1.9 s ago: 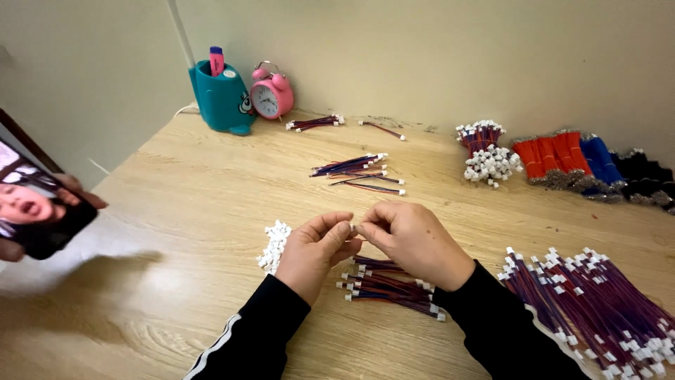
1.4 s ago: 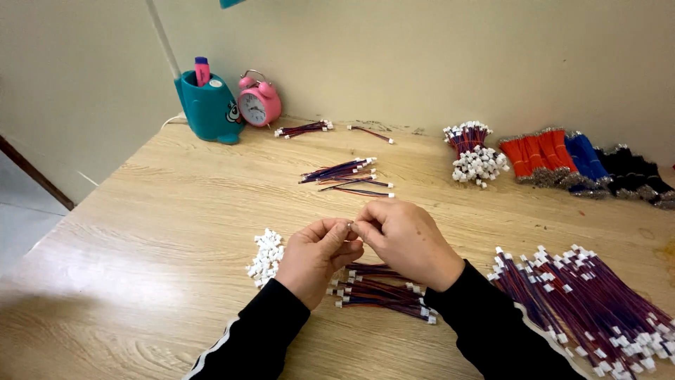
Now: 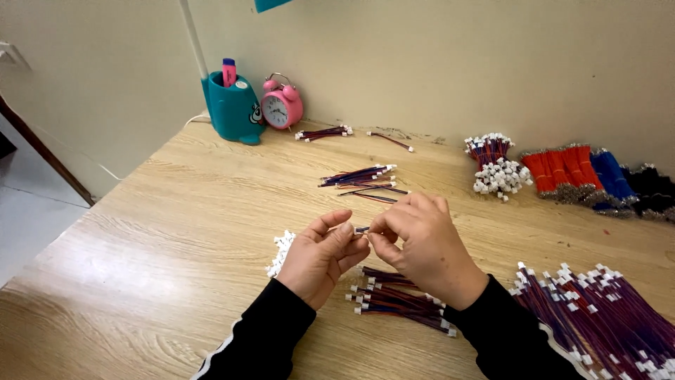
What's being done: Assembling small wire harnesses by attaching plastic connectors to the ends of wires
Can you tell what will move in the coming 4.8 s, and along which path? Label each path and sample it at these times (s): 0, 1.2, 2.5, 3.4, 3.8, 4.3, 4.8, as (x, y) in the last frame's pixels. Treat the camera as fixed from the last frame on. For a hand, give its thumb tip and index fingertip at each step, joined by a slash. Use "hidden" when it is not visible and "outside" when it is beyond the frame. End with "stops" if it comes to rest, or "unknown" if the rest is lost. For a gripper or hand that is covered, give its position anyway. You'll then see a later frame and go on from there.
red, blue and black wire harness: (378, 197) (378, 197) (392, 217) (389, 217) (370, 238) (370, 231) (368, 227)
left hand: (346, 227)/(348, 216) (353, 232)/(353, 221) (383, 225)/(378, 204) (356, 232)/(359, 241) (365, 241)/(368, 246) (358, 232)/(358, 228) (353, 228)/(358, 231)
right hand: (374, 236)/(377, 238) (366, 236)/(373, 242) (417, 207)/(415, 214) (422, 198)/(422, 202) (370, 242)/(375, 244) (382, 235)/(381, 240) (376, 227)/(370, 224)

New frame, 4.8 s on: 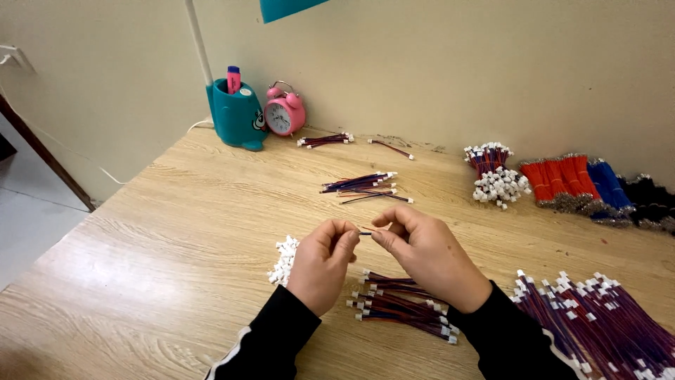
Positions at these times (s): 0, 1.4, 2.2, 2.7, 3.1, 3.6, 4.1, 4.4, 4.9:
left hand: (354, 233)/(358, 236) (306, 246)/(301, 244) (358, 243)/(363, 235) (360, 241)/(362, 240) (360, 241)/(363, 241) (355, 238)/(360, 232) (353, 242)/(358, 227) stops
right hand: (376, 232)/(370, 229) (376, 239)/(376, 241) (376, 240)/(377, 244) (377, 238)/(376, 245) (376, 239)/(377, 245) (376, 237)/(377, 241) (374, 241)/(374, 245) (373, 243)/(373, 247) (374, 243)/(380, 248)

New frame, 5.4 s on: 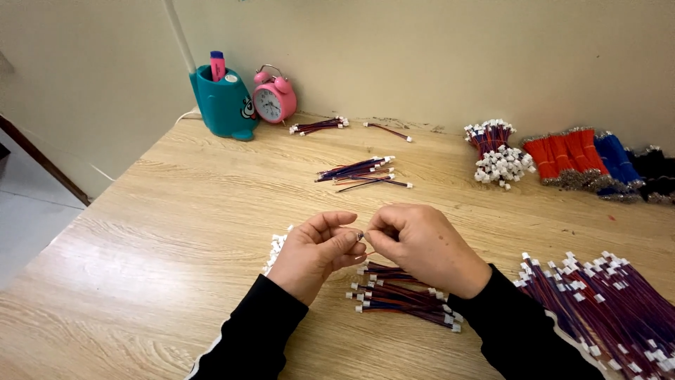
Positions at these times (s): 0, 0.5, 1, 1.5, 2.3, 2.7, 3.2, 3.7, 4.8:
red, blue and black wire harness: (366, 236) (363, 238) (357, 232) (359, 235) (359, 237) (359, 238) (360, 242) (379, 273) (379, 273)
left hand: (353, 236)/(353, 218) (351, 233)/(350, 215) (342, 227)/(342, 212) (345, 231)/(347, 215) (344, 228)/(345, 214) (344, 230)/(344, 214) (350, 235)/(349, 216) (364, 254)/(371, 247) (344, 221)/(339, 199)
right hand: (367, 235)/(375, 242) (366, 232)/(365, 239) (363, 237)/(363, 239) (370, 235)/(377, 239) (363, 232)/(370, 238) (363, 233)/(371, 239) (374, 235)/(377, 233) (395, 191)/(402, 186) (409, 187)/(413, 187)

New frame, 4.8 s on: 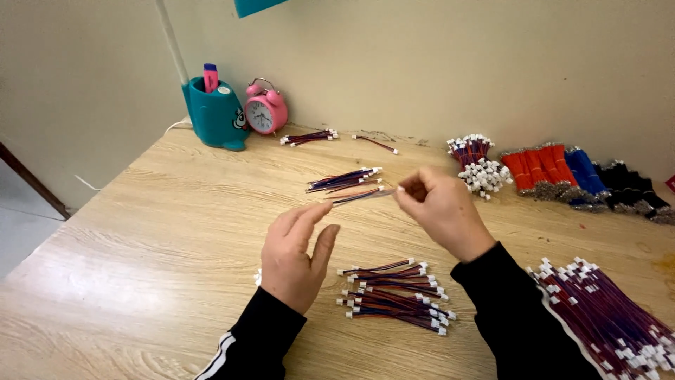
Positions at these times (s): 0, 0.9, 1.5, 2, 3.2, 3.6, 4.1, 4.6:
red, blue and black wire harness: (367, 196) (365, 215) (354, 230) (349, 230) (348, 244) (346, 240) (350, 240) (353, 240)
left hand: (335, 226)/(330, 205) (328, 230)/(334, 230) (332, 228)/(340, 225) (337, 231)/(339, 231) (299, 257)/(292, 247) (301, 258)/(297, 257) (332, 240)/(328, 229) (332, 240)/(336, 228)
right hand: (396, 195)/(400, 195) (399, 205)/(397, 194) (360, 231)/(359, 236) (361, 230)/(361, 236) (351, 242)/(351, 247) (348, 239)/(349, 246) (355, 242)/(352, 247) (356, 241)/(357, 246)

